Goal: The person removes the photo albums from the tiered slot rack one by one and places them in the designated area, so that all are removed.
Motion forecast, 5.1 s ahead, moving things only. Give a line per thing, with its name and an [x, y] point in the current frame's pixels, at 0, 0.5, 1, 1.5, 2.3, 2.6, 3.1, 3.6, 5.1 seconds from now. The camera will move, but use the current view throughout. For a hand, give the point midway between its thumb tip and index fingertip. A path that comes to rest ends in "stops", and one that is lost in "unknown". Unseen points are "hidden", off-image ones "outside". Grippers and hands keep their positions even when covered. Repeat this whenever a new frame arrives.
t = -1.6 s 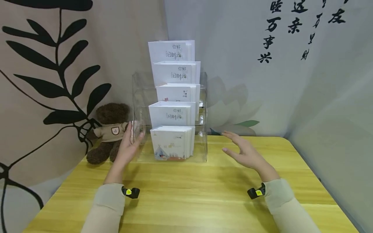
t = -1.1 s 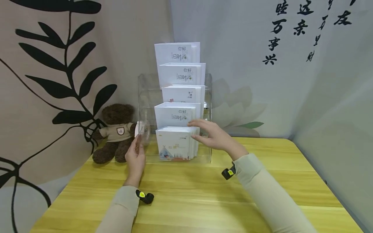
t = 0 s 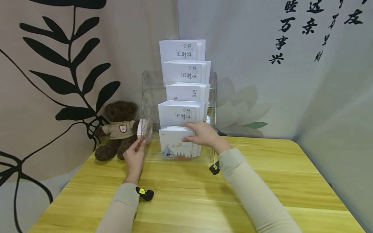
white photo album with tent illustration: [180, 143] [179, 143] [178, 135] [195, 127] [225, 133] [237, 132] [249, 143] [248, 146] [239, 149]
right hand: [179, 133] [180, 136] [181, 127] [198, 117] [224, 116] [240, 114] [250, 129] [254, 134] [242, 140]

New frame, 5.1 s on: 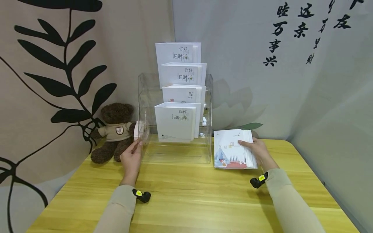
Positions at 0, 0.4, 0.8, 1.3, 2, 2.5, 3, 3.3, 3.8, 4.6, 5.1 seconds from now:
white photo album with tent illustration: [234, 150] [233, 153] [233, 154] [232, 155] [221, 161] stops
white photo album with Chinese lettering: [177, 122] [177, 122] [177, 122] [177, 122] [177, 122] [177, 122] [174, 123] [175, 124] [176, 124] [175, 128] [171, 130]
right hand: [238, 141] [236, 144] [238, 146] [237, 146] [229, 118] [204, 109] [179, 113] [177, 115] [178, 118] [177, 125] [173, 128]

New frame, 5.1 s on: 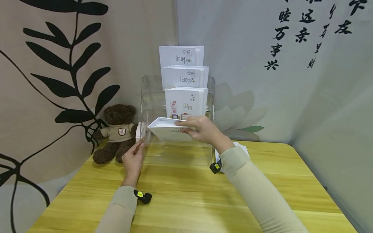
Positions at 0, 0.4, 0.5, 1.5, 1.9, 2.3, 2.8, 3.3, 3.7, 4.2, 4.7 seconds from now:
white photo album with Chinese lettering: [174, 130] [175, 130] [175, 130] [201, 134] [225, 127] [245, 134] [248, 144] [253, 143] [273, 150] [279, 163] [274, 163]
right hand: [175, 129] [177, 129] [178, 129] [211, 135] [237, 132] [257, 136] [255, 140] [259, 141] [283, 143] [288, 153] [283, 153]

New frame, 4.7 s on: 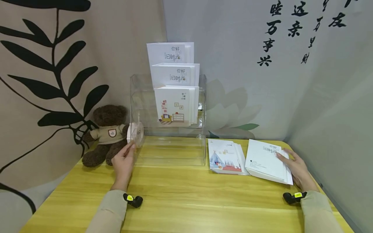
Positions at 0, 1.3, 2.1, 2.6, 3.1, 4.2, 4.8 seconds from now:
white photo album with Chinese lettering: [268, 161] [261, 159] [260, 159] [256, 162] stops
right hand: [277, 151] [267, 151] [267, 152] [261, 143] [227, 113] [180, 93] [177, 99]

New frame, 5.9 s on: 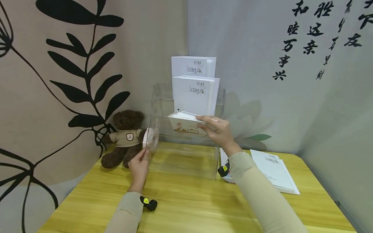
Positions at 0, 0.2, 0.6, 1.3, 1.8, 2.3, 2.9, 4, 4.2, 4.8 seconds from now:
white photo album with room illustration: [190, 124] [184, 124] [184, 120] [192, 124] [196, 138] [195, 160] [185, 193] [181, 210] stops
right hand: [194, 123] [188, 125] [189, 123] [199, 123] [206, 132] [205, 146] [196, 169] [188, 187] stops

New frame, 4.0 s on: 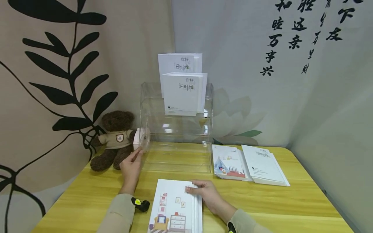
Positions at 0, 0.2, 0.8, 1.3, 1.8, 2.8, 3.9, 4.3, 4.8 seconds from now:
right hand: [182, 186] [182, 187] [182, 186] [182, 187] [182, 188] [190, 163] [193, 72] [191, 79] [189, 80]

